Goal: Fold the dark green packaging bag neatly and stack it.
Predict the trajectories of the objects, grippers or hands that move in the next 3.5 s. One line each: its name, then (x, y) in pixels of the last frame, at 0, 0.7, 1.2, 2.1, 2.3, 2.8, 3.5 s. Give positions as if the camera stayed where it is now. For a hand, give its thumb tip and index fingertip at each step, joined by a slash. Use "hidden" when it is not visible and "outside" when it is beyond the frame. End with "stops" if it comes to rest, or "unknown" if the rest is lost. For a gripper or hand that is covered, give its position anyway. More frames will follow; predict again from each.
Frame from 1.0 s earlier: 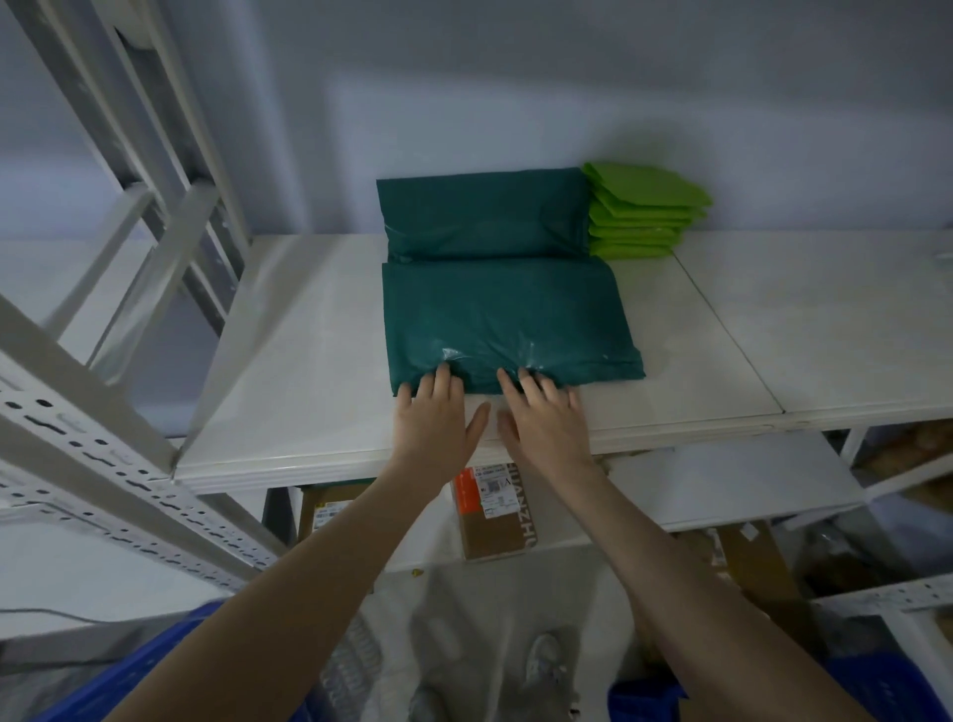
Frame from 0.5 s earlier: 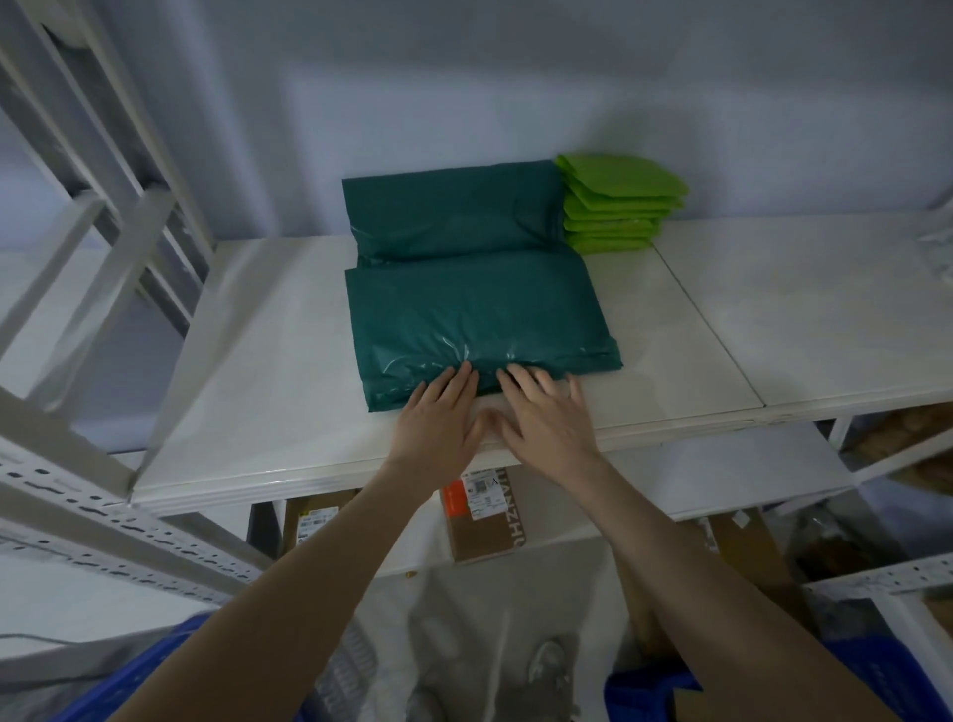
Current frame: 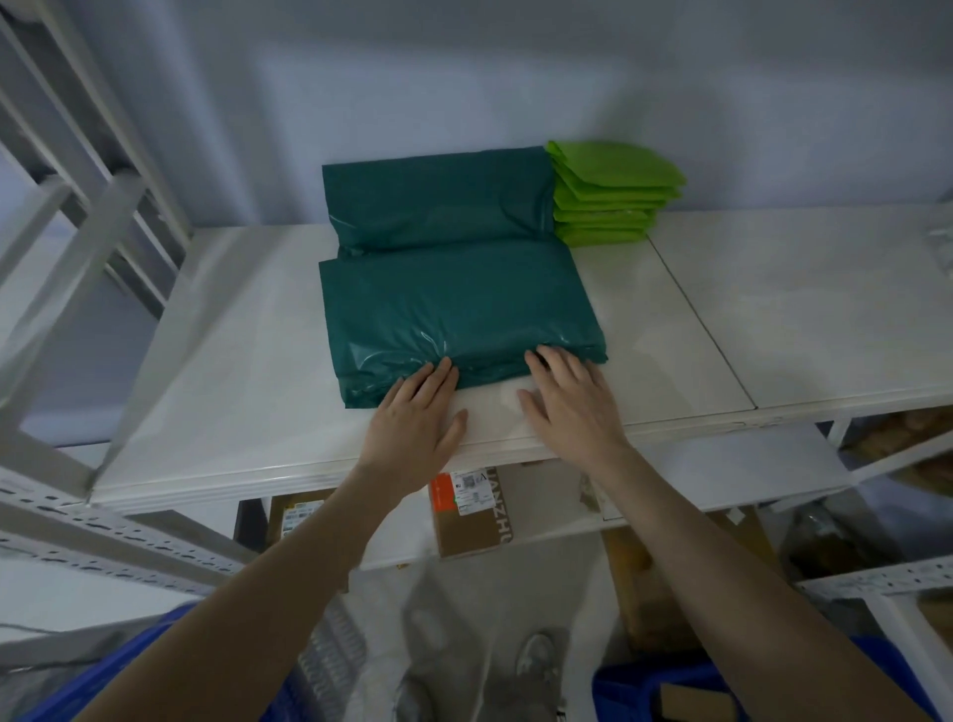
dark green packaging bag: (459, 314) (460, 316) (461, 318) (459, 269) (457, 277) (458, 283) (456, 288)
left hand: (465, 411)/(454, 361) (465, 411)/(454, 362) (431, 371)/(442, 358) (394, 298)/(362, 256) (389, 295)/(363, 279) (429, 260)/(410, 220) (431, 261)/(412, 225)
right hand: (523, 386)/(533, 350) (570, 375)/(579, 346) (595, 343)/(619, 333) (539, 282)/(563, 230) (539, 288)/(557, 254) (482, 259)/(497, 223) (482, 260)/(494, 228)

